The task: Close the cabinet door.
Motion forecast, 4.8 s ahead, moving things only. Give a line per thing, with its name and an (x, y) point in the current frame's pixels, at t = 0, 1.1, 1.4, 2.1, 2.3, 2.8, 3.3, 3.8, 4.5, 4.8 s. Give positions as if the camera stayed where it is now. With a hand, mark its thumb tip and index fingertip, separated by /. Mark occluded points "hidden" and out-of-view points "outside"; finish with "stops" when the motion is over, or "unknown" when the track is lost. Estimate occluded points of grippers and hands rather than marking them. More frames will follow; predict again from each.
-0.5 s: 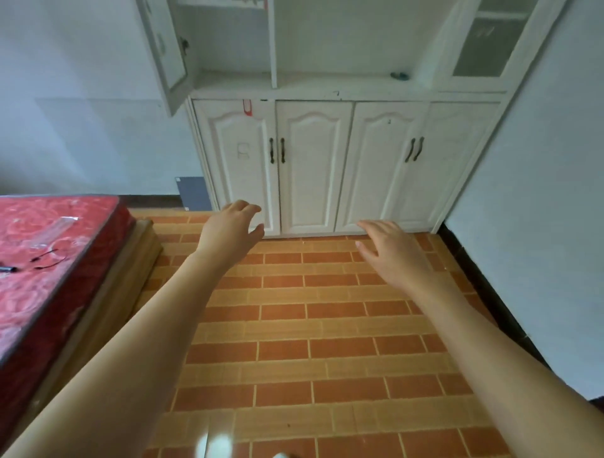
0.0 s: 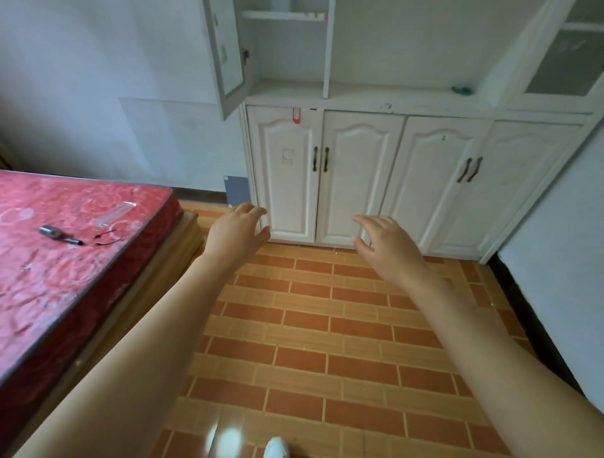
white glass-panel cabinet door: (227, 52) (227, 52) (227, 52) (227, 52) (227, 52) (227, 52) (227, 52) (221, 40) (220, 42) (225, 43)
left hand: (270, 223)/(265, 205) (282, 131)/(280, 125) (292, 111)/(288, 105) (288, 90)/(285, 86) (287, 88)/(283, 85) (275, 98)/(268, 94) (254, 108)/(244, 104) (230, 106)/(208, 94) (226, 108)/(215, 92) (228, 108)/(222, 94)
right hand: (354, 234)/(353, 213) (330, 134)/(331, 125) (331, 112)/(331, 105) (314, 89)/(313, 83) (309, 90)/(306, 84) (302, 92)/(295, 88) (279, 98)/(270, 95) (254, 101)/(243, 87) (247, 111)/(234, 93) (251, 112)/(238, 94)

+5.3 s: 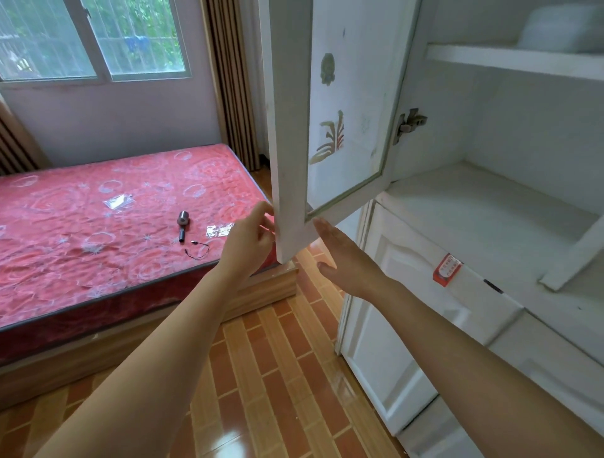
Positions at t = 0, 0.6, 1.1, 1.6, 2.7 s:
white glass-panel cabinet door: (344, 113) (394, 123) (434, 134) (478, 135) (501, 121)
left hand: (260, 231)/(276, 219) (367, 259)/(364, 251) (452, 266)/(429, 213) (519, 271)/(490, 205) (579, 253)/(569, 194)
right hand: (318, 255)/(315, 212) (379, 294)/(377, 239) (442, 306)/(438, 249) (524, 318)/(525, 271) (576, 334)/(568, 291)

